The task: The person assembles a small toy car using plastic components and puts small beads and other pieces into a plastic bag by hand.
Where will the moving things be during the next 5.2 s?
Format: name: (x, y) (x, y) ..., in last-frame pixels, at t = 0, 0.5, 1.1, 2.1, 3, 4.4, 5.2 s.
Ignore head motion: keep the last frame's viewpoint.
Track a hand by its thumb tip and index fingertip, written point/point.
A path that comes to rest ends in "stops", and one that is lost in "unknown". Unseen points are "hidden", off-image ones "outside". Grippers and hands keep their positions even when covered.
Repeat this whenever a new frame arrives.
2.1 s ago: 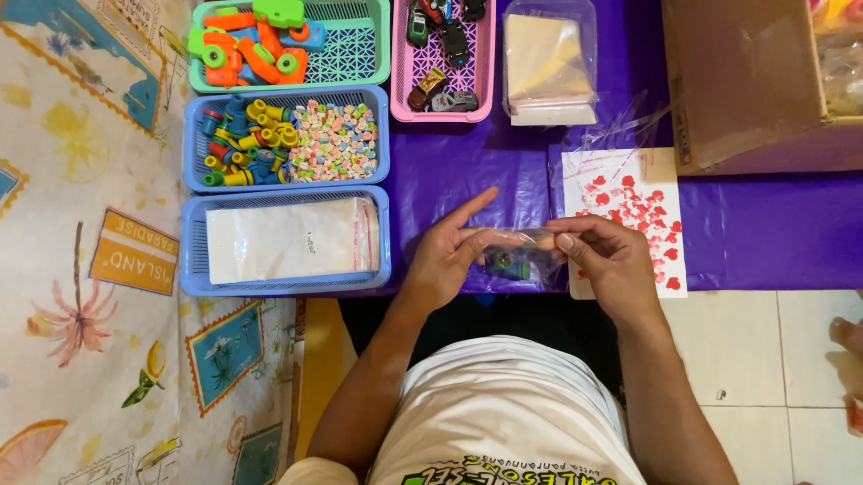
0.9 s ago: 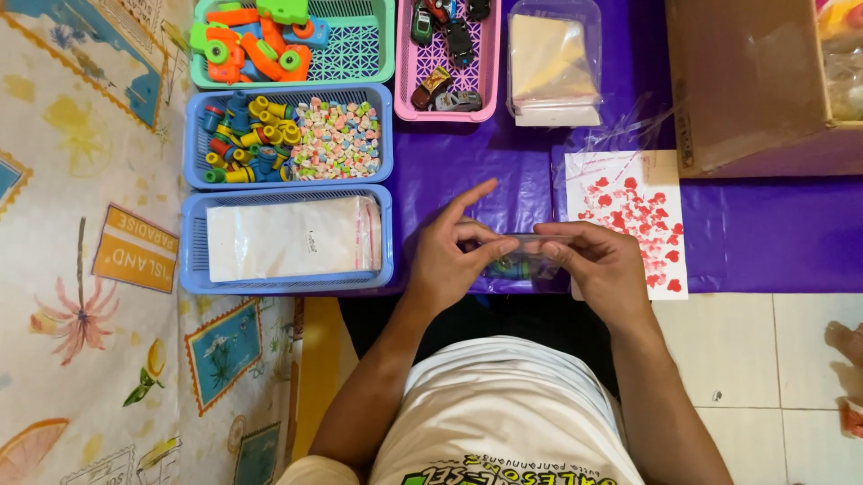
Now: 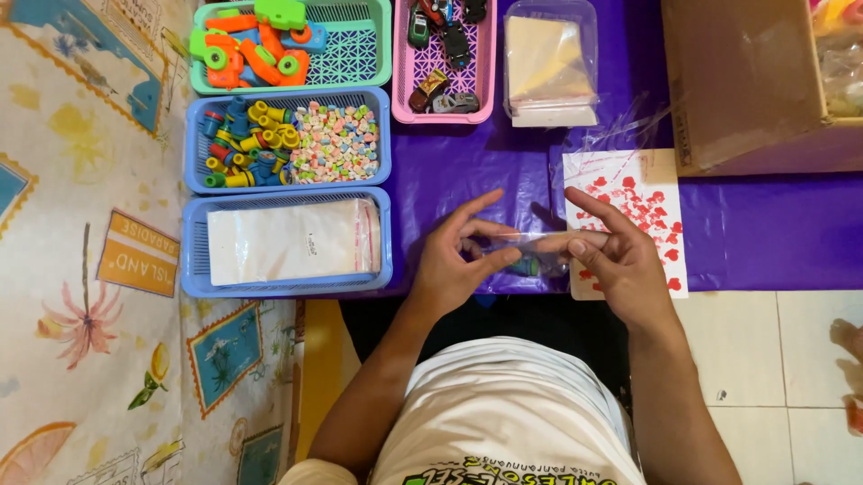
clear plastic bag with green toy car: (526, 260) (527, 260) (527, 258) (529, 262) outside hidden hidden
left hand: (518, 257)/(499, 191) (507, 238)/(493, 180) (512, 246)/(493, 176) (519, 241)/(491, 163) (522, 241)/(529, 209) (505, 249)/(512, 212) (505, 248)/(511, 213)
right hand: (571, 243)/(571, 186) (575, 244)/(576, 195) (543, 257)/(554, 218) (531, 272)/(534, 240) outside (572, 111)/(563, 99) (577, 114)/(574, 104)

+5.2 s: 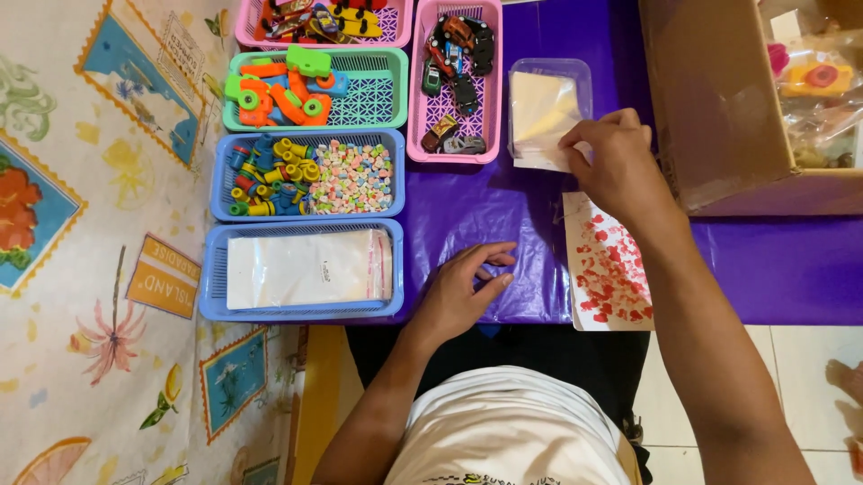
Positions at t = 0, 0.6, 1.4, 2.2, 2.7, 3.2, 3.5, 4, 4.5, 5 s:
empty clear plastic bag: (547, 124) (520, 254) (515, 278) (516, 278) (512, 274) (501, 309) (496, 314) (488, 302) (488, 301) (491, 282)
left hand: (507, 279)/(512, 246) (518, 273)/(493, 201) (501, 329)/(502, 228) (512, 291)/(507, 242) (490, 277)/(486, 197) (503, 337)/(524, 260) (503, 333)/(523, 266) (504, 296)/(519, 265) (495, 297)/(513, 270) (494, 323)/(505, 250)
right hand: (572, 159)/(569, 150) (559, 241)/(552, 236) (554, 283)/(562, 279) (547, 288)/(538, 269) (538, 299)/(526, 290) (519, 317)/(532, 303) (517, 321)/(512, 312) (517, 316)/(518, 316) (515, 323)/(508, 321) (514, 315)/(505, 308)

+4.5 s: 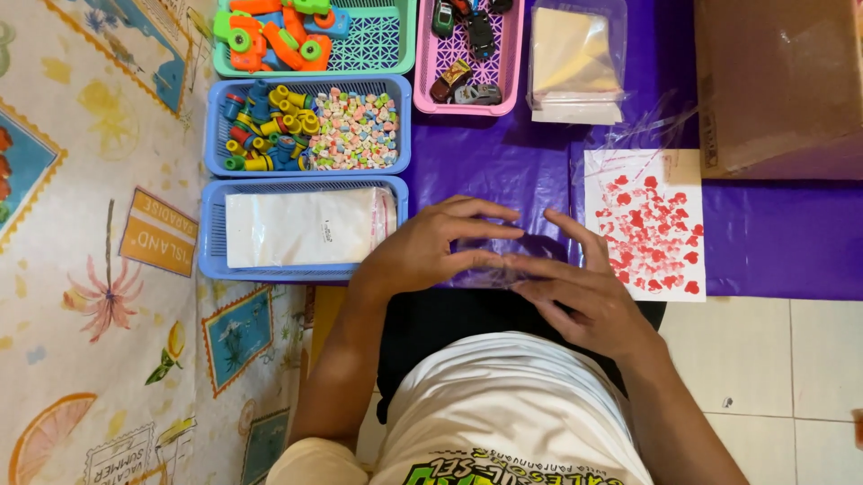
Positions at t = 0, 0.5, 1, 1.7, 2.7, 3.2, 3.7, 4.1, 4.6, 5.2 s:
empty clear plastic bag: (494, 267) (498, 247) (499, 249) (506, 232) (488, 230) stops
blue toy car with black underside: (479, 35) (479, 35) (479, 35) (479, 35) (511, 198) (515, 199) (514, 215) (502, 217) (504, 220) (514, 231)
left hand: (502, 263)/(522, 234) (499, 291)/(514, 213) (505, 284)/(514, 219) (500, 270)/(493, 184) (502, 220)/(485, 165) (497, 210)/(496, 195) (503, 225)/(494, 192) (492, 217)/(489, 201) (495, 223)/(490, 206) (502, 246)/(502, 202)
right hand: (522, 290)/(515, 289) (521, 282)/(512, 274) (518, 282)/(508, 274) (511, 65)/(496, 45) (524, 219)/(526, 193) (532, 224)/(548, 172) (524, 235)/(549, 184) (533, 235)/(542, 191) (523, 229)/(534, 195) (525, 240)/(533, 217)

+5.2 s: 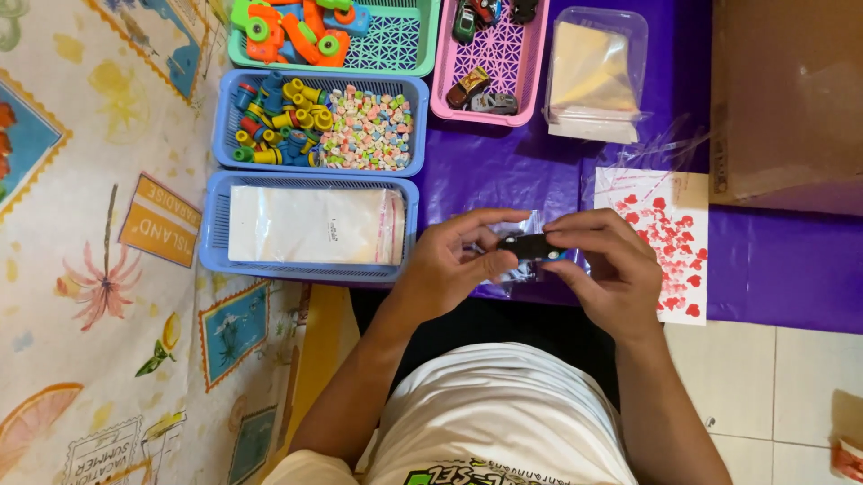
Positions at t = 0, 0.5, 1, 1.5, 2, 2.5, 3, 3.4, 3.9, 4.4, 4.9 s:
blue toy car with black underside: (531, 247) (543, 261) (544, 263) (547, 256) (547, 253) (545, 256) (542, 266) (535, 261) stops
left hand: (518, 261)/(520, 217) (532, 263)/(537, 241) (532, 262)/(533, 243) (537, 272)/(536, 230) (529, 260)/(504, 248) (536, 268)/(534, 229) (548, 276)/(543, 232) (536, 268)/(538, 248) (541, 278)/(542, 254) (538, 278)/(539, 253) (533, 276)/(532, 251)
right hand: (541, 257)/(550, 234) (551, 276)/(568, 254) (549, 280)/(567, 260) (556, 268)/(569, 246) (558, 265)/(569, 247) (555, 269)/(569, 251) (543, 264)/(548, 250) (544, 286)/(558, 246) (547, 277)/(571, 253) (548, 275)/(577, 255) (541, 275)/(540, 253)

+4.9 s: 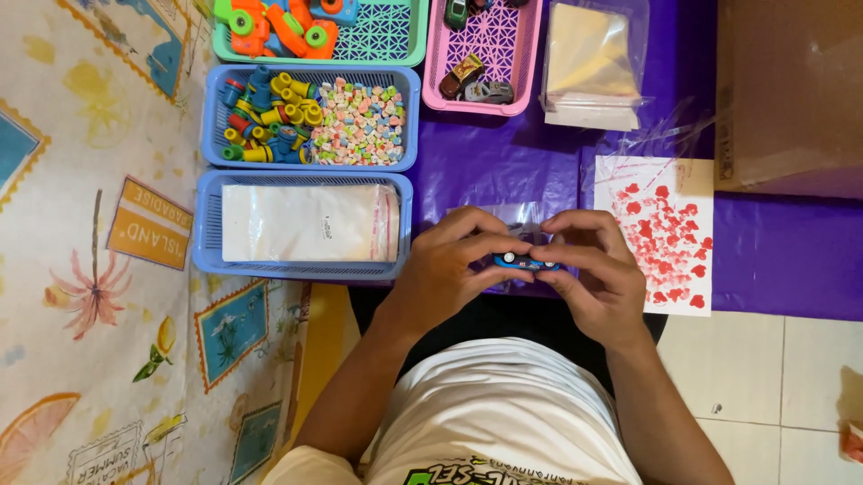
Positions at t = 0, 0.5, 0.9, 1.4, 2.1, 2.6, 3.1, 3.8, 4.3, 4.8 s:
blue toy car with black underside: (527, 261) (535, 271) (537, 275) (551, 291) (535, 274) (532, 269) (533, 175) (542, 176) (521, 172) (554, 171)
left hand: (529, 272)/(526, 247) (539, 285)/(533, 256) (536, 283)/(531, 262) (545, 294)/(540, 274) (543, 290)/(526, 265) (538, 286)/(528, 255) (501, 224)/(475, 199) (491, 259)/(494, 260) (494, 260)/(497, 259) (488, 258)/(499, 254)
right hand: (537, 270)/(535, 247) (550, 294)/(563, 205) (542, 301)/(545, 249) (526, 342)/(530, 219) (538, 329)/(531, 257) (553, 298)/(580, 258) (526, 190)/(527, 159) (541, 183)/(544, 172) (521, 187)/(518, 161) (551, 181)/(556, 166)

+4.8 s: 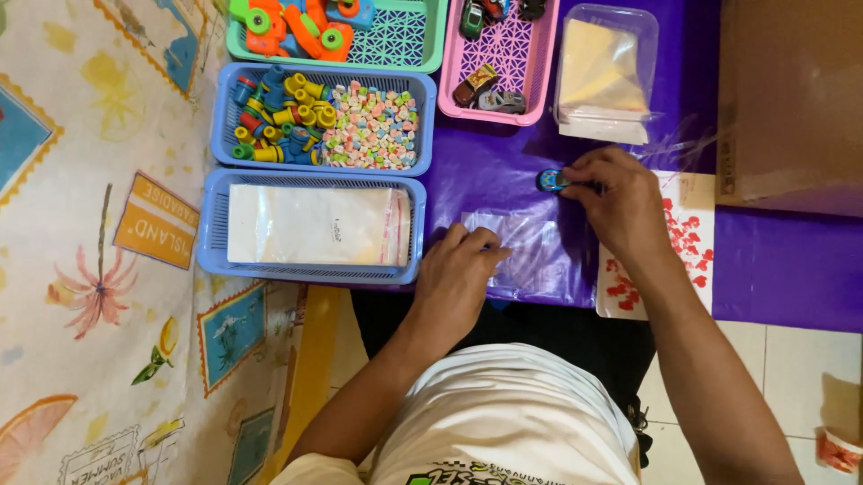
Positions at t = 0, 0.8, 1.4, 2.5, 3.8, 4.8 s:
blue toy car with black underside: (564, 181) (562, 247) (550, 252) (569, 273) (582, 272) (575, 281)
left hand: (498, 265)/(510, 261) (545, 269)/(535, 242) (535, 252)/(528, 248) (562, 277)/(568, 256) (567, 270)/(586, 251) (567, 281)/(590, 275)
right hand: (560, 190)/(566, 176) (555, 264)/(590, 201) (603, 254)/(560, 228) (581, 273)/(571, 251) (578, 283)/(591, 257) (563, 291)/(576, 246)

